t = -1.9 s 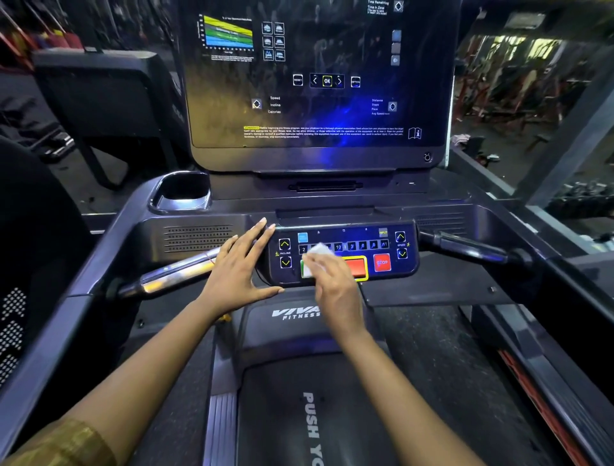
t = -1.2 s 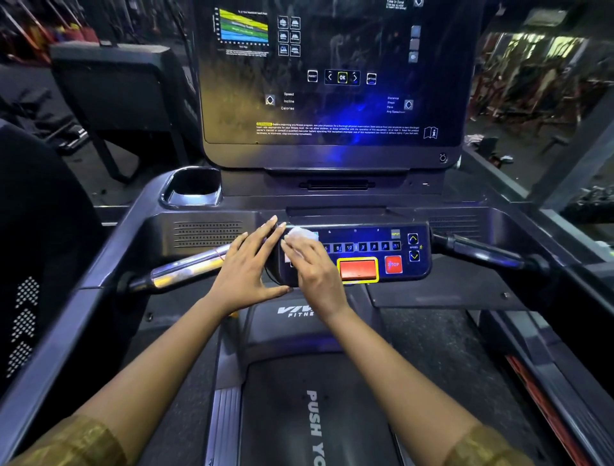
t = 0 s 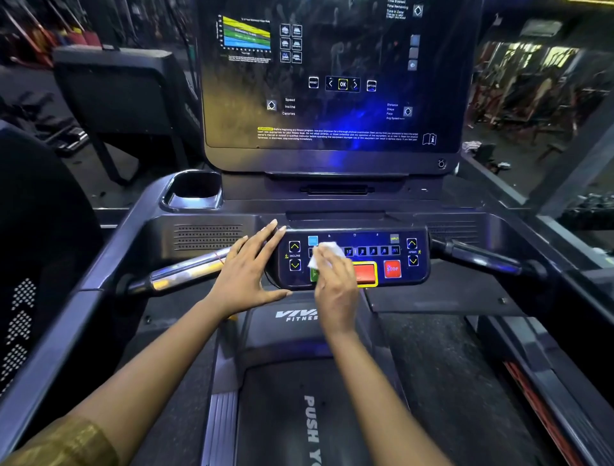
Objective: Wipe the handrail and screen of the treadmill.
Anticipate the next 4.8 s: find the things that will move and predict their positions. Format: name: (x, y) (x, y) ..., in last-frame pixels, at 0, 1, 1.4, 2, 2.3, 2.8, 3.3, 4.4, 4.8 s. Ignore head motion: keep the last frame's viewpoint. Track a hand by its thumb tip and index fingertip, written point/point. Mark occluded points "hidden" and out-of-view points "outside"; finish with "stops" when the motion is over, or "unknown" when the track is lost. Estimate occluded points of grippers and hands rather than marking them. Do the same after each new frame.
small white wipe: (325, 253) (303, 221) (307, 221) (317, 224) (295, 220) (376, 219) (376, 220) (349, 223) (390, 213)
left hand: (294, 290)/(281, 228) (302, 249)/(281, 224) (304, 249)/(283, 223) (305, 246)/(284, 220) (305, 247)/(285, 215) (337, 247)/(324, 222) (336, 251)/(322, 225) (339, 246)/(321, 228) (381, 247)/(365, 229)
right hand: (325, 268)/(317, 250) (310, 218)/(298, 220) (306, 219)/(298, 219) (325, 225)/(309, 223) (311, 220)/(291, 221) (388, 216)/(370, 219) (397, 218)/(381, 219) (364, 220)/(348, 224) (392, 212)/(382, 212)

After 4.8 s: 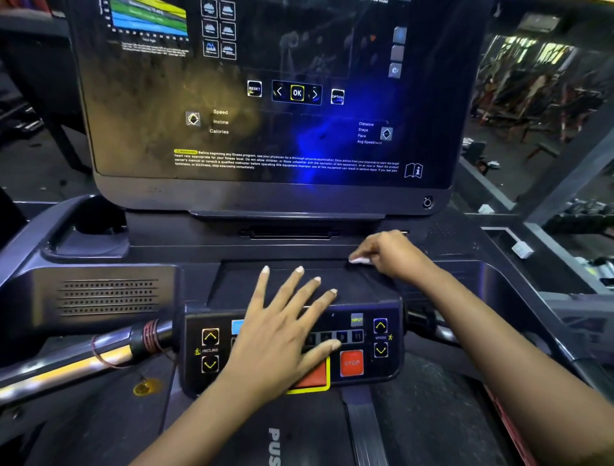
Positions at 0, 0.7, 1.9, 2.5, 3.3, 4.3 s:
small white wipe: (360, 260) (368, 262) (188, 269) (205, 266) (190, 249) (230, 274)
left hand: (336, 335)/(321, 295) (336, 344)/(327, 295) (185, 324)/(175, 297) (187, 323)/(176, 299) stops
right hand: (363, 260)/(350, 259) (382, 265)/(363, 262) (203, 263)/(178, 266) (215, 264)/(197, 266) (189, 262)/(200, 261) (231, 271)/(228, 267)

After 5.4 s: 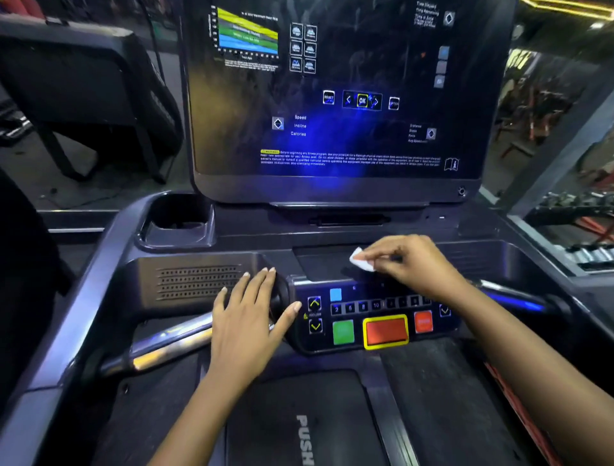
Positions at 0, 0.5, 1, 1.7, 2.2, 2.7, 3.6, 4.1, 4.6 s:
small white wipe: (362, 259) (494, 387) outside hidden hidden hidden hidden hidden hidden
left hand: (294, 296)/(271, 282) (436, 421)/(430, 363) outside unknown
right hand: (368, 264)/(354, 256) (498, 392)/(489, 377) outside unknown

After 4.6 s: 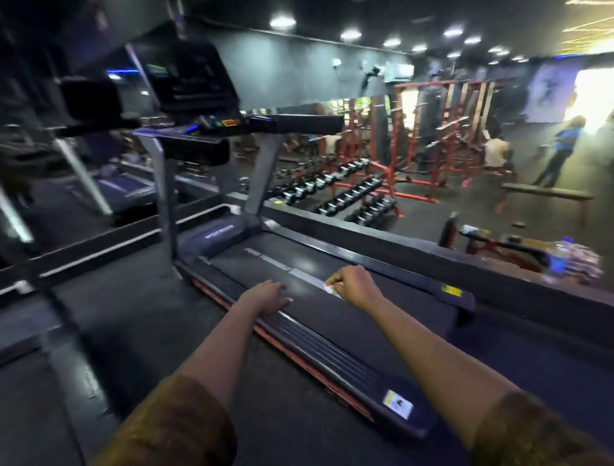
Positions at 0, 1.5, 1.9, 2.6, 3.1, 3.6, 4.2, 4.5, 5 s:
small white wipe: (330, 287) (144, 166) (141, 147) (156, 138) (158, 135) (168, 133) (170, 129) (179, 133) (160, 143)
left hand: (284, 298)/(277, 287) (124, 187)/(121, 180) (128, 158)/(129, 148) (159, 156)/(162, 132) stops
right hand: (330, 286)/(324, 286) (149, 167)/(143, 165) (145, 150)/(140, 146) (157, 141)/(155, 136) (157, 139)/(159, 134) (167, 139)/(170, 134) (167, 131)/(172, 132) (175, 133)/(182, 131) (160, 148)/(160, 141)

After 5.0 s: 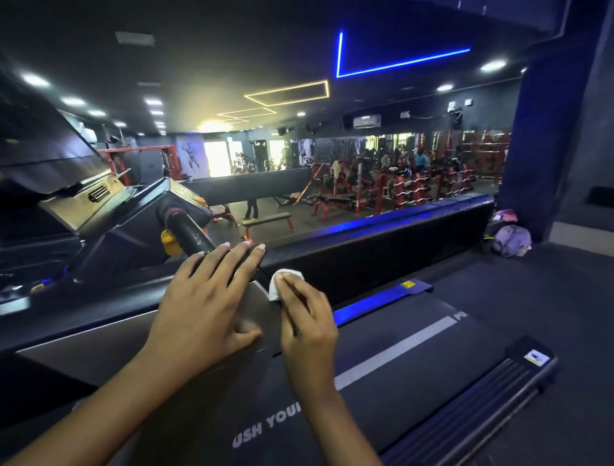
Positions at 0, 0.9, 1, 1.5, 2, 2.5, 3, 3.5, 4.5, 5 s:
small white wipe: (283, 282) (350, 286) (366, 276) (322, 274) (367, 249) (408, 233) (388, 233) (368, 220) (433, 256) (414, 265)
left hand: (249, 339)/(249, 250) (256, 330)/(253, 247) (257, 329)/(253, 246) (257, 329)/(250, 247) (276, 318)/(260, 246) (343, 274)/(329, 221) (342, 275)/(328, 223) (342, 275)/(329, 222) (374, 273)/(387, 220) (373, 273)/(388, 220)
right hand: (292, 299)/(282, 276) (352, 296)/(351, 282) (368, 287)/(370, 274) (326, 287)/(321, 270) (363, 269)/(361, 251) (415, 243)/(415, 222) (404, 236)/(392, 218) (376, 229)/(364, 216) (437, 264)/(432, 247) (422, 269)/(419, 256)

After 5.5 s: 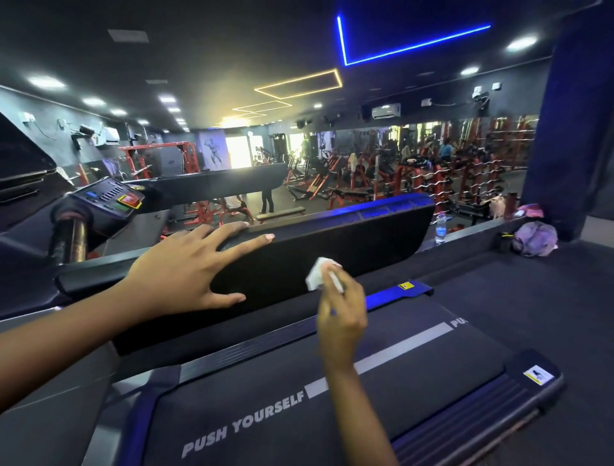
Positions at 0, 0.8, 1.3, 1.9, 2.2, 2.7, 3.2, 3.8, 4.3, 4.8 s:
small white wipe: (322, 274) (312, 221) (296, 226) (334, 209) (375, 205) (365, 229) (367, 218) (348, 214) (421, 194) (388, 238)
left hand: (246, 294)/(266, 231) (246, 292)/(265, 230) (247, 293)/(267, 229) (248, 292)/(268, 227) (288, 273)/(296, 215) (326, 264)/(335, 208) stops
right hand: (331, 281)/(327, 265) (322, 236)/(303, 219) (303, 228)/(294, 221) (334, 212)/(324, 207) (383, 207)/(371, 201) (384, 237)/(373, 218) (375, 231)/(361, 212) (365, 214)/(341, 208) (434, 196)/(418, 185) (395, 247)/(392, 232)

